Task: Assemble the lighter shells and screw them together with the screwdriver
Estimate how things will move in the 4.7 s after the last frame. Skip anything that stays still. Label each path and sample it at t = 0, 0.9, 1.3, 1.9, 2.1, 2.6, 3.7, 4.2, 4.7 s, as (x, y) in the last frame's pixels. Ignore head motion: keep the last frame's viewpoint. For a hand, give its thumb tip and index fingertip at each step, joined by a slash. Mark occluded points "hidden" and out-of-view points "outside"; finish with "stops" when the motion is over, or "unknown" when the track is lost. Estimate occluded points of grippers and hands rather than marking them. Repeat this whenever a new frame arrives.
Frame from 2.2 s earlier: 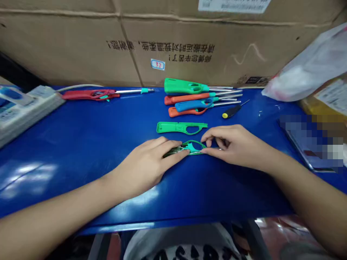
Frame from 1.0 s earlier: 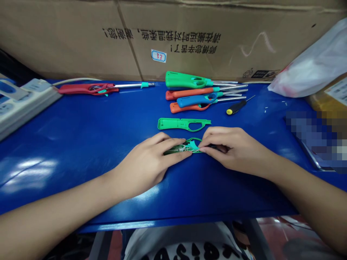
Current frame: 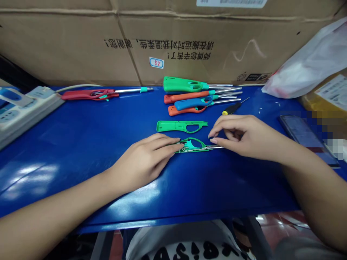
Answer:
green lighter body with metal nozzle: (188, 147) (188, 147) (183, 148) (183, 148) (183, 148) (181, 149) (181, 150) (184, 147) (183, 146)
green lighter shell cover: (181, 126) (181, 126) (182, 126) (182, 128) (180, 140) (180, 146) (180, 147) (183, 145) (182, 144)
left hand: (172, 156)/(185, 147) (173, 153)/(187, 146) (165, 137)/(173, 127) (167, 140)/(170, 121) (168, 151)/(172, 137) (166, 155)/(170, 145) (167, 155)/(173, 144) (169, 153)/(175, 144) (169, 152)/(174, 145)
right hand: (212, 140)/(211, 140) (205, 148)/(208, 148) (209, 131)/(200, 127) (203, 127)/(204, 128) (201, 134)/(196, 129) (197, 151)/(194, 141) (197, 153)/(190, 141) (198, 150)/(193, 144) (197, 148)/(192, 141)

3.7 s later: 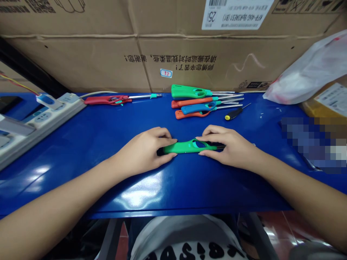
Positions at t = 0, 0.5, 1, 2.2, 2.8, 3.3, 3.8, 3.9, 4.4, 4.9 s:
green lighter body with metal nozzle: (187, 149) (189, 147) (189, 145) (189, 148) (191, 145) (188, 139) (187, 138) (187, 138) (187, 138) (189, 140)
green lighter shell cover: (185, 147) (188, 144) (188, 144) (188, 146) (190, 144) (187, 139) (186, 138) (186, 137) (186, 137) (187, 139)
left hand: (174, 153)/(179, 144) (176, 151)/(182, 144) (177, 150)/(180, 144) (187, 148)/(187, 150) (186, 153)/(191, 141) (180, 144)/(183, 136) (179, 133)/(179, 132) (176, 132)/(181, 132) (180, 143)/(180, 130) (183, 146)/(181, 137)
right hand: (201, 152)/(195, 142) (202, 149)/(198, 144) (201, 147)/(197, 141) (196, 153)/(189, 142) (202, 146)/(195, 141) (209, 139)/(204, 141) (204, 141)/(211, 144) (204, 141)/(210, 142) (209, 140)/(207, 139) (211, 140)/(212, 141)

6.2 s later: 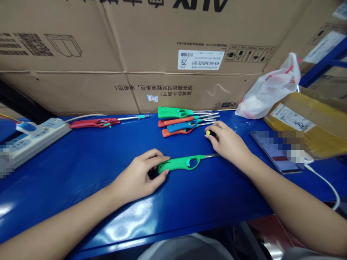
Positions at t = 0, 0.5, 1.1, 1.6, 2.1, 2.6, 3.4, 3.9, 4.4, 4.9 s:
green lighter body with metal nozzle: (182, 164) (192, 170) (189, 171) (189, 171) (189, 171) (189, 171) (189, 171) (190, 172) stops
green lighter shell cover: (181, 163) (191, 169) (188, 170) (188, 170) (188, 170) (188, 170) (188, 170) (189, 172) stops
black and yellow screwdriver: (214, 134) (216, 121) (193, 134) (194, 134) (195, 134) (193, 136) (189, 144) (183, 153) (181, 155) (161, 156)
small silver screw: hidden (189, 145) (166, 166) (168, 166) (169, 167) (166, 165) (166, 170) (166, 178) (167, 179) (164, 182)
left hand: (167, 171)/(173, 161) (177, 181)/(182, 166) (167, 171)/(170, 164) (169, 173)/(172, 166) (166, 168)/(169, 167) (166, 168)/(168, 168) (174, 179)/(174, 163) (178, 184)/(179, 170) (178, 185)/(179, 170) (178, 185)/(178, 172)
right hand: (208, 135)/(205, 133) (230, 105)/(221, 106) (206, 114)/(202, 119) (206, 115)/(202, 120) (205, 119)/(198, 120) (203, 123)/(198, 123) (192, 137)/(196, 130) (186, 154)/(188, 140) (181, 160)/(183, 143) (170, 158)/(153, 132)

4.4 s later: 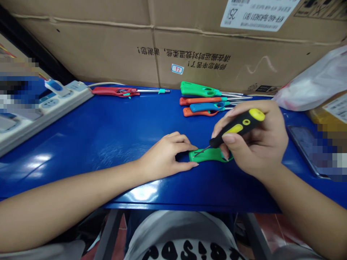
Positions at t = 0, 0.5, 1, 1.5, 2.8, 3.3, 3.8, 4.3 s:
black and yellow screwdriver: (233, 130) (207, 125) (221, 128) (224, 130) (222, 128) (223, 134) (224, 128) (226, 130)
right hand: (220, 137)/(229, 117) (204, 134)/(193, 98) (206, 135)/(210, 115) (214, 130)/(208, 117) (223, 132)/(202, 113) (225, 138)/(199, 118) (213, 137)/(209, 115) (206, 143)/(215, 121)

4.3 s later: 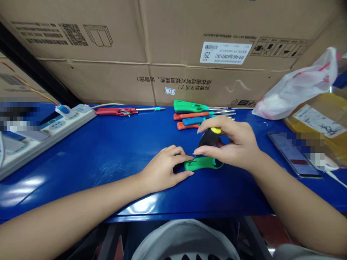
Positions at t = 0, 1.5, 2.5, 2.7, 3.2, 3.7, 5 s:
black and yellow screwdriver: (208, 141) (201, 143) (201, 148) (198, 144) (199, 149) (200, 148) (201, 144)
right hand: (194, 152)/(200, 134) (203, 143)/(185, 128) (195, 154)/(190, 147) (203, 147)/(184, 129) (203, 151)/(183, 141) (194, 155)/(184, 140) (189, 152)/(184, 136)

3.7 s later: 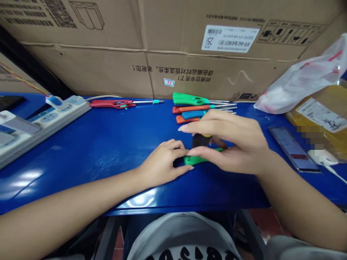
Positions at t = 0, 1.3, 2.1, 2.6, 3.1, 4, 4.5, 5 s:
green lighter body with metal nozzle: (203, 158) (203, 159) (201, 160) (203, 160) (196, 155) (192, 138) (180, 136) (183, 139)
green lighter shell cover: (202, 158) (202, 159) (200, 160) (202, 160) (195, 154) (191, 137) (179, 136) (182, 139)
black and yellow screwdriver: (200, 141) (200, 137) (201, 143) (204, 138) (222, 111) (212, 126) stops
left hand: (193, 167)/(192, 158) (193, 167)/(192, 156) (193, 167)/(192, 158) (193, 167)/(191, 159) (185, 166)/(188, 151) (173, 138)/(183, 135) (179, 135)/(175, 139) (183, 136)/(178, 146)
right hand: (194, 149)/(183, 134) (188, 146)/(183, 129) (189, 150)/(185, 144) (186, 155)/(193, 142) (221, 106)/(226, 106) (237, 139)/(238, 146) (213, 141)/(213, 139) (211, 140)/(205, 140)

